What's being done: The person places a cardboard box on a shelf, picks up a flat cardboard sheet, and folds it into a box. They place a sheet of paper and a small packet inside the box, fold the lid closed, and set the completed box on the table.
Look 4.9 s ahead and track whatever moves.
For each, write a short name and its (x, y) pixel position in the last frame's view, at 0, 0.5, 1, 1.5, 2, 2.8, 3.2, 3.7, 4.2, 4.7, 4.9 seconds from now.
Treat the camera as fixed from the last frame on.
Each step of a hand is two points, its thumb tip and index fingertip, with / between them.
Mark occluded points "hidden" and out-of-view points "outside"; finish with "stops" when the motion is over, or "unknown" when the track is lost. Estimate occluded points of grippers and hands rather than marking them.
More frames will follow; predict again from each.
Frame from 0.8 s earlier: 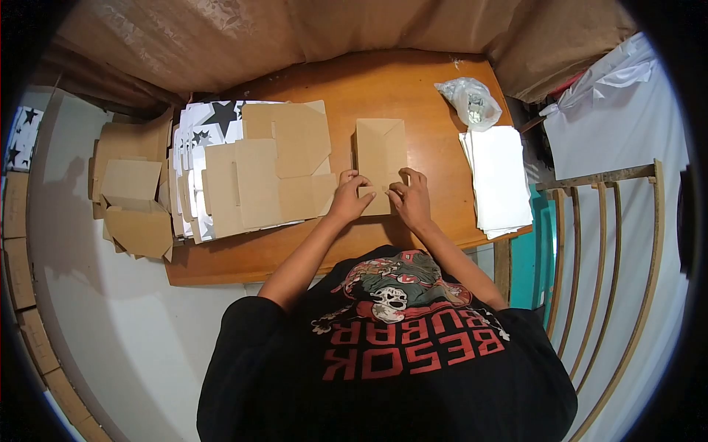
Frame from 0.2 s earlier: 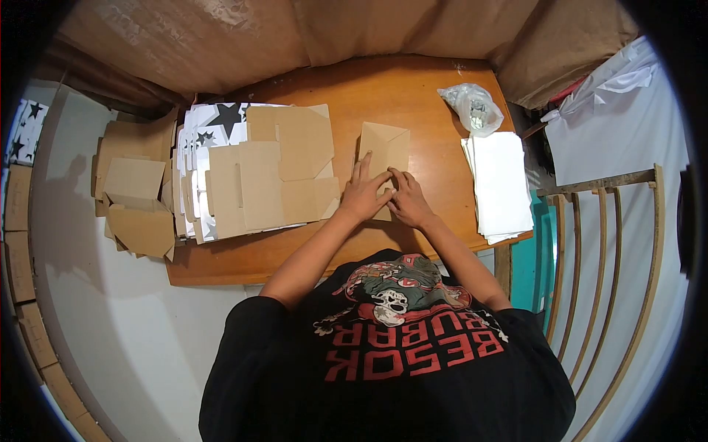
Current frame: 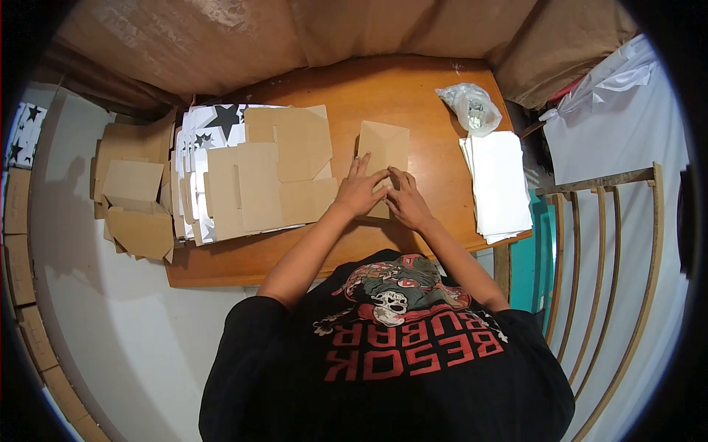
brown cardboard box: (383, 169) (383, 170) (382, 169) (384, 169) (383, 169) (385, 173) (386, 174) (391, 178) stops
left hand: (389, 190)/(387, 173) (383, 192)/(389, 172) (381, 193)/(389, 170) (381, 195)/(384, 158) (375, 182)/(350, 156) (374, 192)/(355, 167) (376, 196)/(371, 190) (376, 198)/(371, 193) (383, 203)/(370, 198) (386, 198)/(376, 181) (380, 195)/(363, 171)
right hand: (387, 200)/(387, 191) (389, 199)/(386, 189) (390, 200)/(387, 190) (396, 200)/(397, 183) (396, 191)/(411, 168) (395, 198)/(416, 174) (392, 194)/(389, 184) (392, 196)/(388, 190) (395, 197)/(390, 191) (407, 186)/(403, 171) (411, 183)/(422, 164)

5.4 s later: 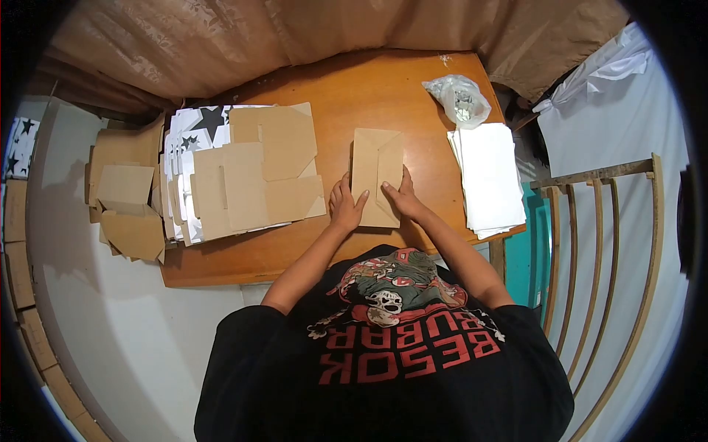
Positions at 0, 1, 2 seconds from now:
left hand: (366, 193)/(346, 173) (351, 201)/(377, 213) (336, 215)/(327, 199)
right hand: (383, 184)/(404, 164) (397, 136)/(401, 129) (430, 169)/(415, 166)

